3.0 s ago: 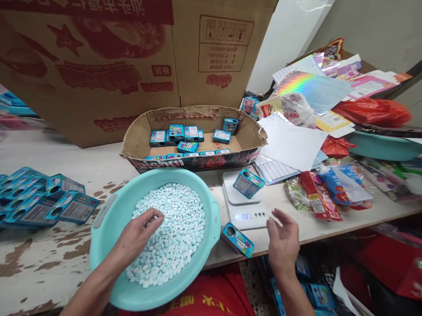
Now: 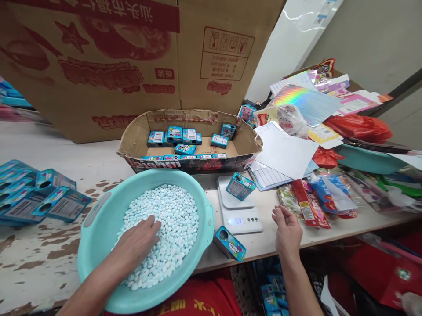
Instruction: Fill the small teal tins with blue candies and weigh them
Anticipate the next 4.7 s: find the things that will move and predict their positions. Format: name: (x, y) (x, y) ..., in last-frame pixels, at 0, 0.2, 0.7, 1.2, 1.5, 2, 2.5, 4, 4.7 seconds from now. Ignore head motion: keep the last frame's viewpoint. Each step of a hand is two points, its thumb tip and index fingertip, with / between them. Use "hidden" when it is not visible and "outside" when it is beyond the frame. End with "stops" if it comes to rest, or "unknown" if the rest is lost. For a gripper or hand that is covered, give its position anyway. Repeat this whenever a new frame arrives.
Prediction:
small teal tin: (240, 187) (240, 187) (237, 186) (120, 168) (99, 181) (98, 180) (90, 186) stops
small teal tin: (229, 244) (229, 244) (229, 244) (229, 244) (230, 245) (245, 191) (243, 188) (173, 220) (247, 186)
left hand: (153, 234)/(158, 231) (154, 235)/(158, 232) (156, 231)/(162, 226) (117, 172)/(106, 155) (99, 176)/(91, 177) (105, 174)/(101, 174) (161, 258)/(163, 253) (134, 176)/(142, 195) (177, 144)/(177, 138)
right hand: (278, 208)/(278, 207) (275, 204)/(275, 202) (232, 188)/(239, 183) (221, 194)/(227, 175) (231, 251)/(238, 231) (245, 193)/(251, 189) (274, 202)/(277, 198) (164, 229)/(168, 216) (242, 183)/(251, 181)

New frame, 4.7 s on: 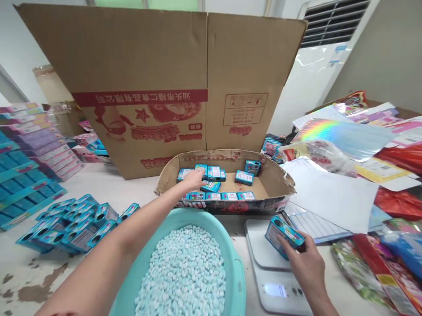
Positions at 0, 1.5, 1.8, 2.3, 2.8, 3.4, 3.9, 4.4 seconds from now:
small teal tin: (201, 171) (208, 259) (212, 261) (191, 274) (196, 275) (195, 274) (206, 276) (213, 252)
handful of pale blue candies: hidden hidden hidden (168, 262) (171, 273) (173, 264) hidden hidden
left hand: (204, 182)/(204, 176) (197, 314)/(188, 281) (197, 313)/(198, 298) (168, 236)/(167, 237) (173, 231)/(173, 240) (177, 235)/(181, 241) (166, 227)/(169, 228) outside/(219, 305)
right hand: (278, 233)/(290, 230) (208, 273)/(217, 251) (207, 271)/(214, 251) (180, 288)/(184, 266) (178, 286)/(184, 266) (182, 287)/(188, 265) (195, 285)/(203, 261) (206, 256)/(214, 241)

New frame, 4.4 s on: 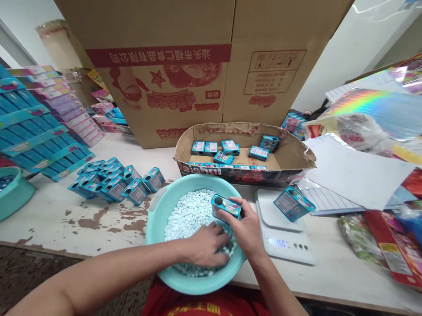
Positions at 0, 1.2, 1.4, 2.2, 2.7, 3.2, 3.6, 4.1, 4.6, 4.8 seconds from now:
small teal tin: (226, 209) (207, 220) (205, 222) (210, 223) (214, 219) (220, 222) (228, 224) (283, 273) (271, 260) (271, 260)
left hand: (227, 260)/(229, 245) (196, 187)/(193, 195) (197, 186)/(193, 195) (202, 186)/(199, 195) (211, 201)/(205, 203) (197, 206)/(198, 209) (200, 202)/(201, 205) (194, 244)/(198, 236) (200, 214)/(198, 215) (192, 197)/(188, 208)
right hand: (222, 208)/(229, 199) (200, 227)/(203, 213) (201, 228)/(203, 215) (203, 227)/(205, 214) (210, 223)/(214, 211) (214, 227)/(221, 215) (221, 230)/(229, 215) (277, 274)/(282, 263) (299, 222)/(325, 216) (291, 200)/(299, 201)

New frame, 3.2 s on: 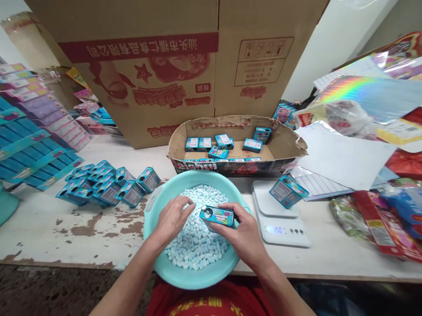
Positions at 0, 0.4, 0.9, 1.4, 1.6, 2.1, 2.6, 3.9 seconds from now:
small teal tin: (288, 190) (288, 190) (288, 190) (288, 190) (288, 190) (213, 222) (211, 220) (282, 193)
small teal tin: (218, 217) (226, 218) (281, 259) (269, 248) stops
left hand: (194, 203)/(195, 206) (197, 199)/(198, 202) (194, 241)/(198, 233) (197, 211)/(196, 212) (188, 195)/(185, 206) (192, 176)/(195, 191) (196, 179)/(198, 187) (190, 232)/(193, 226)
right hand: (212, 222)/(218, 209) (219, 224)/(226, 209) (276, 261)/(280, 250) (294, 209)/(317, 201) (286, 189)/(293, 189) (213, 230)/(213, 216) (209, 228)/(211, 216) (312, 202)/(314, 199)

